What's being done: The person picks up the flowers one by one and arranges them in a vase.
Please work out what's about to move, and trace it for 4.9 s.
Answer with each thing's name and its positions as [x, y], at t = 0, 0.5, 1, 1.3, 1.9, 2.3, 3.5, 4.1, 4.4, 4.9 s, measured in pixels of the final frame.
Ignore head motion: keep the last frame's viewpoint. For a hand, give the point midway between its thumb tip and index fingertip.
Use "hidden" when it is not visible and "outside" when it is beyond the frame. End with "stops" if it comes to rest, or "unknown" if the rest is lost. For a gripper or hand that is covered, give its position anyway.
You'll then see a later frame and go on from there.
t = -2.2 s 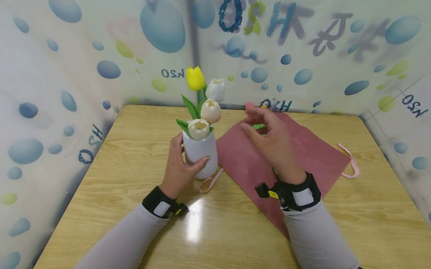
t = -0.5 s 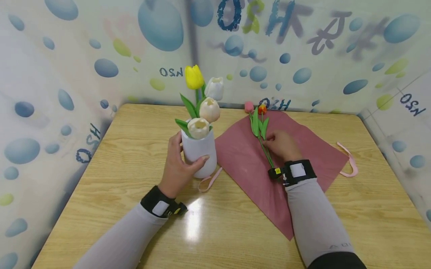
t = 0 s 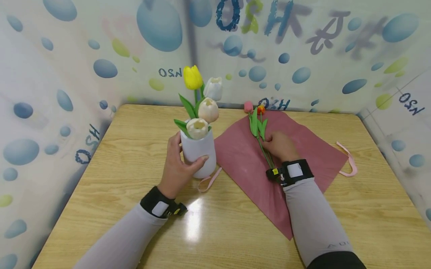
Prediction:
orange-red tulip: [263, 132] [264, 132] [268, 129] [268, 119] [269, 104] [282, 100] [288, 96] [285, 83] [280, 80] [247, 84]
right hand: [262, 146] [266, 147] [267, 140] [267, 129] [266, 119] [275, 113] [274, 102] [262, 95] [250, 97] [221, 112]

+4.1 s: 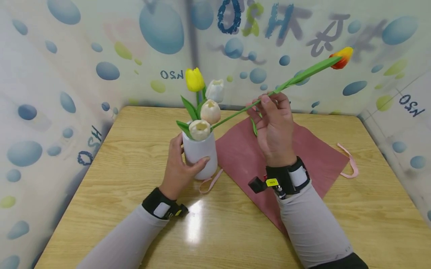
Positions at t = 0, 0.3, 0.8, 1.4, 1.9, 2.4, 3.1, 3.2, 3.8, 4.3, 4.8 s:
orange-red tulip: [286, 85] [281, 82] [248, 86] [222, 83] [213, 86] [211, 95] stops
right hand: [263, 97] [252, 99] [222, 114] [205, 119] [202, 118] [204, 122] [212, 132] [214, 132] [244, 122] [253, 125] [255, 136]

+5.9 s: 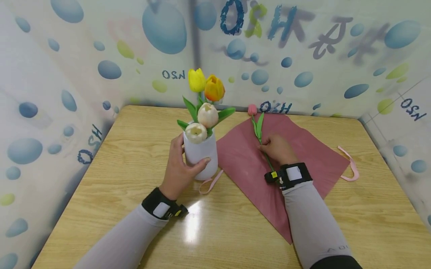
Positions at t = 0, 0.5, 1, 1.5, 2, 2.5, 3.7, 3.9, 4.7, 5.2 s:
pink tulip: [260, 139] [261, 140] [262, 140] [262, 136] [273, 113] [296, 109] [305, 107] [301, 109] [299, 114] [293, 105]
right hand: [259, 150] [261, 149] [261, 149] [257, 141] [263, 124] [279, 115] [284, 107] [279, 107] [272, 109] [268, 103]

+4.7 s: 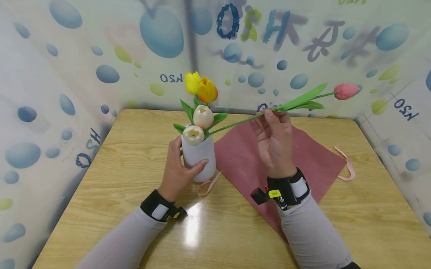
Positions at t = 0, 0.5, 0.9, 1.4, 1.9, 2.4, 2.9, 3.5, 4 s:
pink tulip: [284, 108] [288, 98] [261, 95] [238, 97] [232, 101] [229, 110] [231, 111] [226, 117] [222, 116]
right hand: [267, 110] [263, 104] [235, 106] [211, 113] [207, 120] [205, 129] [207, 127] [205, 133] [208, 133]

